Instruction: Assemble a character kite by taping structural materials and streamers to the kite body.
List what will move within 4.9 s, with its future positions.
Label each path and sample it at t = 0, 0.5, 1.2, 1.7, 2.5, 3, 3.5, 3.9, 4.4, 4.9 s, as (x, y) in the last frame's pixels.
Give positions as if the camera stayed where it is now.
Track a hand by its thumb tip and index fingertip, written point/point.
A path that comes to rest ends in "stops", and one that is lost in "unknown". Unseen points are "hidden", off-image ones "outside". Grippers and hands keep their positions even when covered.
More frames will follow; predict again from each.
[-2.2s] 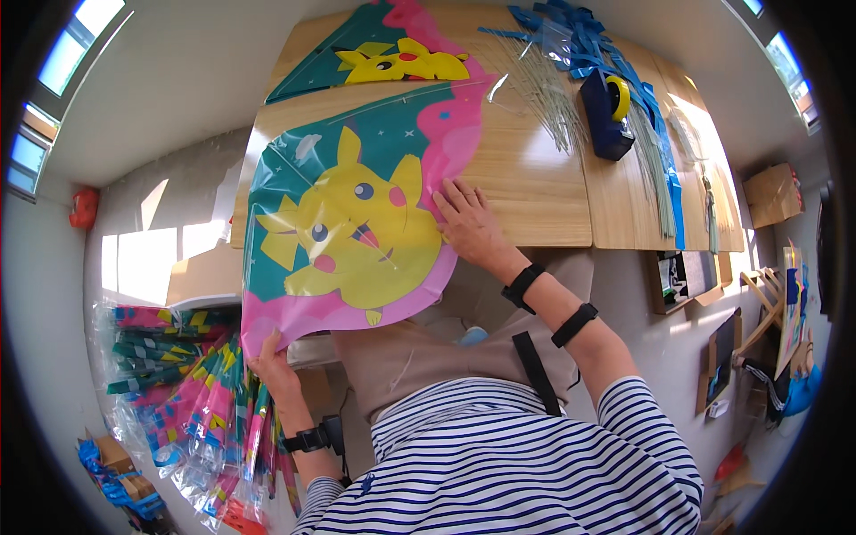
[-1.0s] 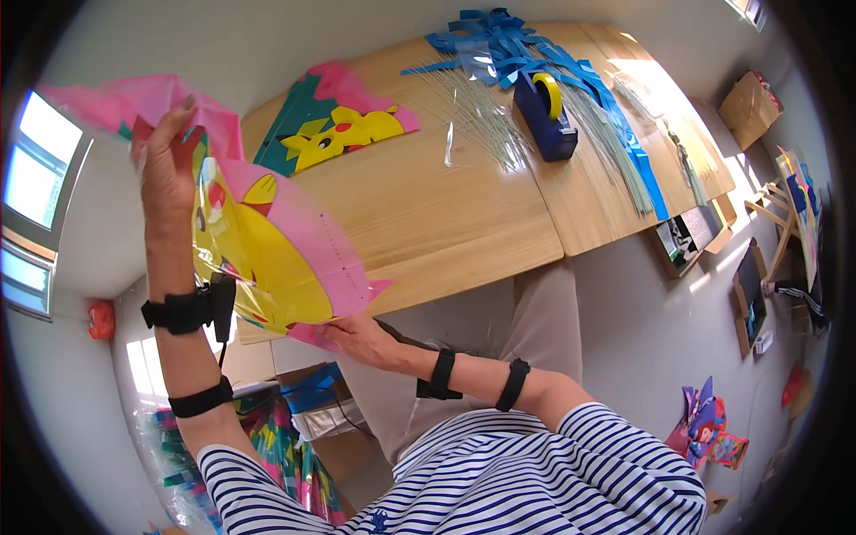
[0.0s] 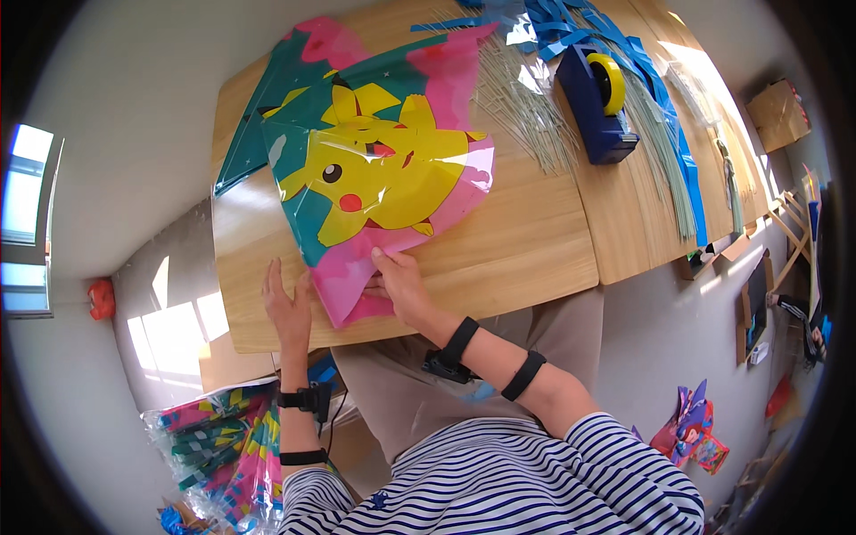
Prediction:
Pikachu kite sheet: (374, 163) (372, 174) (346, 198) (339, 220) (337, 236) (335, 239) (330, 237) (330, 237) (330, 237) (334, 232)
blue streamer: hidden hidden hidden hidden hidden hidden hidden hidden outside (407, 172)
blue streamer: hidden hidden hidden hidden hidden hidden hidden hidden outside (407, 172)
left hand: (301, 274)/(276, 258) (325, 286)/(288, 266) (264, 284)/(263, 265) (302, 266)/(273, 234) (409, 324)/(392, 263) (405, 331)/(389, 270) (406, 332)/(384, 276) (405, 333)/(383, 277) (409, 327)/(390, 267) (428, 290)/(401, 236)
right hand: (372, 250)/(362, 258) (312, 263)/(303, 272) (336, 327)/(335, 337) (507, 182)/(510, 177) (509, 131)/(511, 132) (565, 37)/(564, 33) (558, 40)/(562, 41) (554, 34)/(556, 26) outside (504, 265)/(455, 111)

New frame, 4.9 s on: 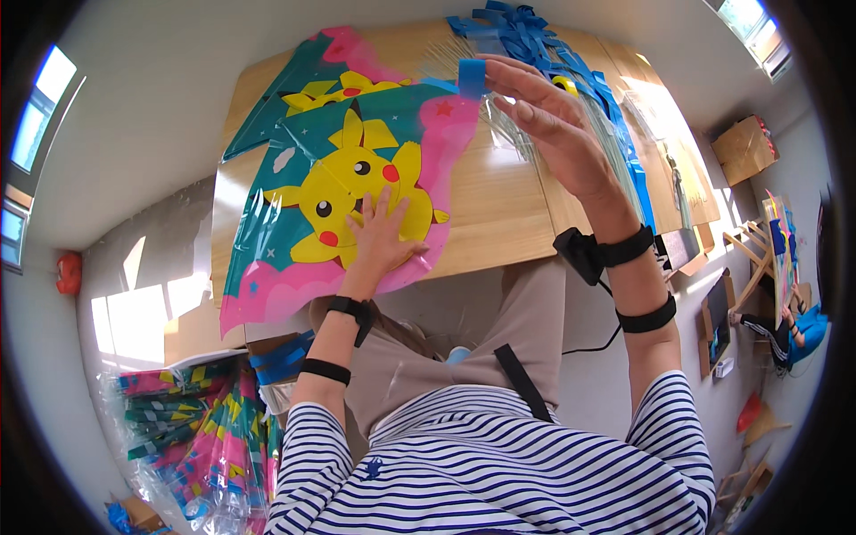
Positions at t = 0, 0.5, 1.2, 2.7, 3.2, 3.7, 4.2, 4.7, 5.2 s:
Pikachu kite sheet: (348, 190) (337, 196) (322, 194) (329, 200) stops
blue streamer: (469, 78) (520, 217) (519, 217) (451, 279) (456, 257) (455, 278) (461, 291) (466, 288) (517, 233)
blue streamer: (469, 78) (521, 218) (520, 216) (452, 279) (445, 251) (435, 262) (433, 260) (436, 255) (417, 256)
left hand: (422, 248)/(404, 200) (325, 263)/(299, 228) (385, 260)/(377, 218) (413, 282)/(407, 276) (452, 273)/(439, 250) (461, 262)/(444, 246) (457, 258)/(437, 251) (454, 260)/(437, 244) (401, 230)/(388, 219)
right hand: (518, 105)/(489, 65) (557, 196)/(534, 180) (517, 186)/(515, 184) (512, 279)/(514, 275) (469, 280)/(472, 285) (465, 284)/(471, 289) (462, 282)/(465, 290) (464, 273)/(462, 286) (529, 245)/(518, 255)

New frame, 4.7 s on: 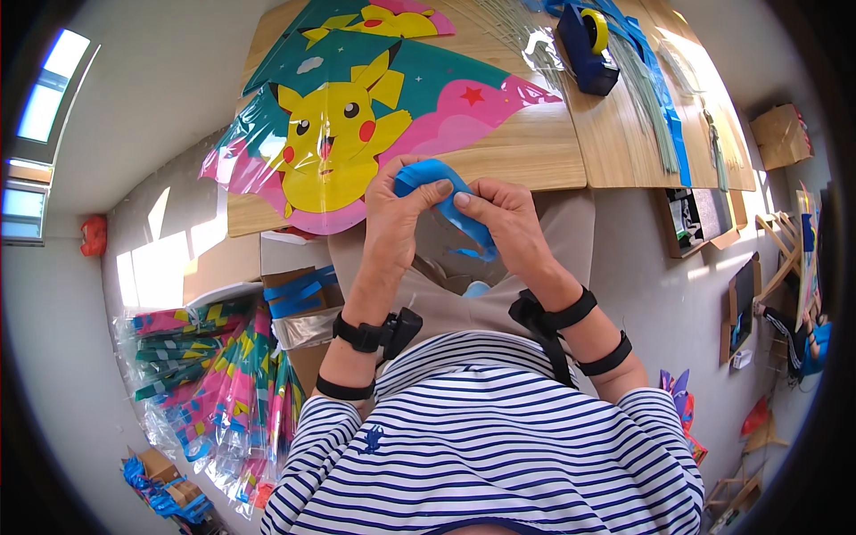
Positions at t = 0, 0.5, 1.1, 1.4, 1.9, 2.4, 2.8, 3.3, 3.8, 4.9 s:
Pikachu kite sheet: (329, 128) (329, 128) (329, 128) (329, 128) (331, 129) (317, 126) (310, 136) stops
blue streamer: (461, 214) (525, 159) (654, 378) (633, 340) (634, 225) (496, 69) (507, 208) (512, 212) (518, 203) (537, 202)
blue streamer: (425, 174) (407, 178) (263, 59) (286, 62) (317, 81) stops
left hand: (448, 182)/(431, 164) (393, 150)/(380, 139) (215, 10)/(203, 14) (279, 18)/(272, 14) (395, 181)/(384, 149) (353, 209)/(357, 176) (431, 213)/(431, 189) (483, 202)/(480, 180) (491, 204)/(496, 179) (519, 182)/(521, 170)
right hand: (457, 196)/(458, 212) (538, 174)/(526, 185) (677, 362)/(671, 364) (657, 350)/(652, 355) (640, 209)/(630, 213) outside (527, 208)/(520, 217) (523, 214)/(513, 221) (528, 202)/(520, 197) (543, 211)/(538, 214)

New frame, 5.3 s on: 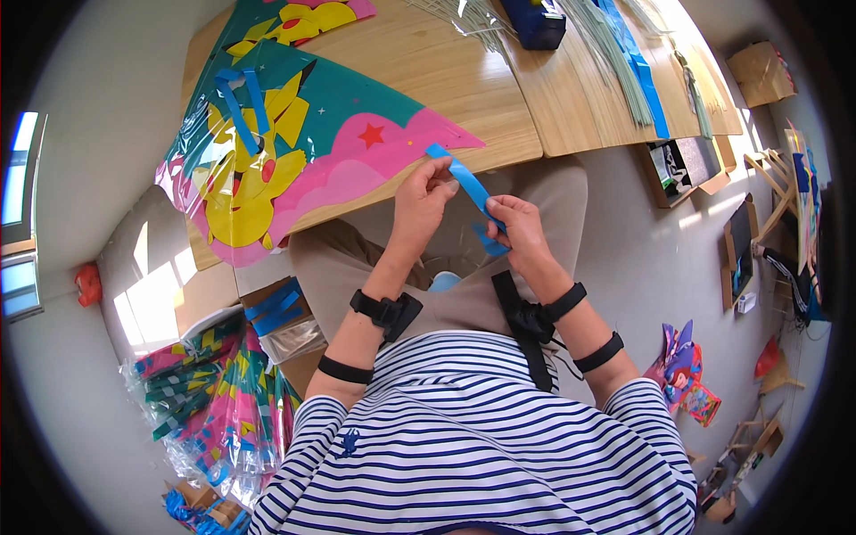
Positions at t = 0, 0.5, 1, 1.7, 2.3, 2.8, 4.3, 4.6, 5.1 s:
blue streamer: (473, 190) (483, 191) (488, 190) (481, 185) (477, 181) (473, 177) (453, 152) stops
piece of clear tape: hidden hidden hidden hidden (554, 26) (562, 51) hidden hidden hidden
left hand: (453, 185)/(451, 162) (476, 198)/(466, 162) stops
right hand: (488, 200)/(484, 205) (493, 202)/(490, 205) (498, 195)/(494, 200) (556, 40)/(567, 35) (559, 11)/(561, 18) (567, 46)/(559, 53) (440, 132)/(441, 135) (437, 133)/(437, 136) (433, 134)/(436, 136)

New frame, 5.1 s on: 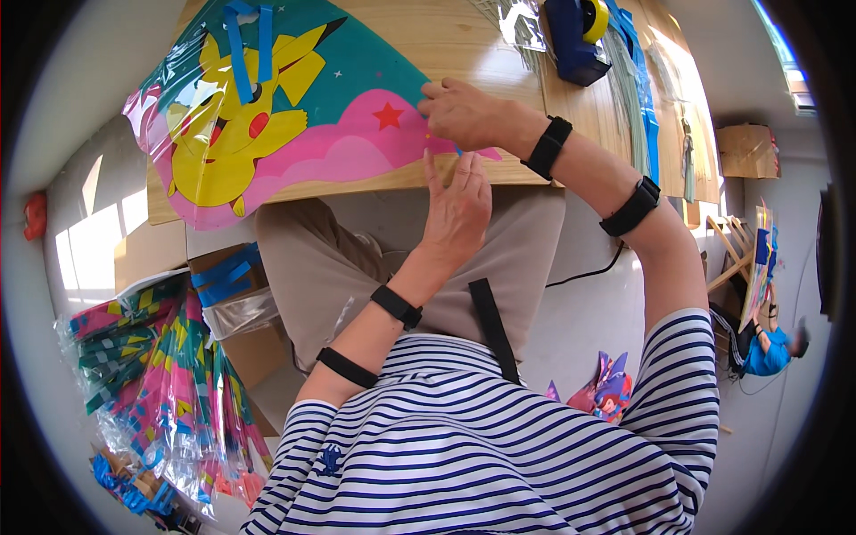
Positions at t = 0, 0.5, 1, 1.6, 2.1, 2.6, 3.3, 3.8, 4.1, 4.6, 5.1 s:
Pikachu kite sheet: (231, 107) (231, 107) (231, 107) (231, 107) (229, 112) (239, 109) (408, 70) (419, 76) (417, 80) (445, 44) (430, 48)
blue streamer: (461, 152) (462, 154) (466, 148) (463, 152) (470, 178) (475, 168) (519, 116) (526, 141) stops
blue streamer: (245, 40) (245, 40) (245, 40) (245, 40) (245, 40) (245, 40) (245, 40) (245, 40) (245, 40) (245, 40) outside
left hand: (480, 211)/(481, 169) (481, 212)/(481, 168) (481, 218)/(482, 169) (474, 217)/(479, 168) (416, 196)/(409, 154) (273, 180)/(250, 162) (499, 133)/(490, 99) (275, 156)/(253, 143) (268, 153)/(256, 151) (280, 93)/(266, 86) (325, 145)/(308, 106)
right hand: (450, 133)/(452, 135) (451, 132)/(452, 133) (459, 116)/(461, 105) (460, 137)/(477, 131) (473, 143)/(481, 139) (485, 121)/(486, 123) (550, 15)/(551, 10) (497, 42)/(498, 22) (475, 30)/(479, 13) outside (408, 8)/outside

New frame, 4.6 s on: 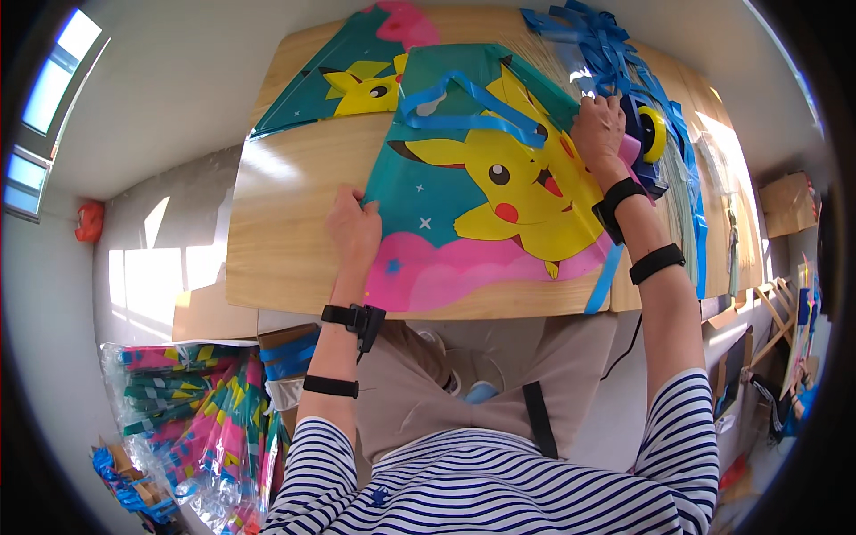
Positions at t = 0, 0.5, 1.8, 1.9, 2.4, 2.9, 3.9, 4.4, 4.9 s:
blue streamer: (461, 110) (448, 115) (472, 275) (474, 279) (476, 288) (475, 294) (495, 283) (475, 310) (460, 299)
left hand: (369, 206)/(356, 197) (412, 264)/(398, 225) (446, 298)/(441, 277) (451, 303)/(447, 280) (465, 321)/(456, 293) (470, 331)/(458, 314) (432, 346)/(438, 338) (448, 317)/(441, 320) (441, 309)/(439, 300)
right hand: (582, 115)/(581, 106) (488, 129)/(488, 116) (458, 335)/(454, 332) (462, 340)/(459, 336) (471, 305)/(468, 309) (465, 310)/(470, 314) (567, 216)/(567, 222) (452, 335)/(450, 307) (471, 305)/(476, 310)

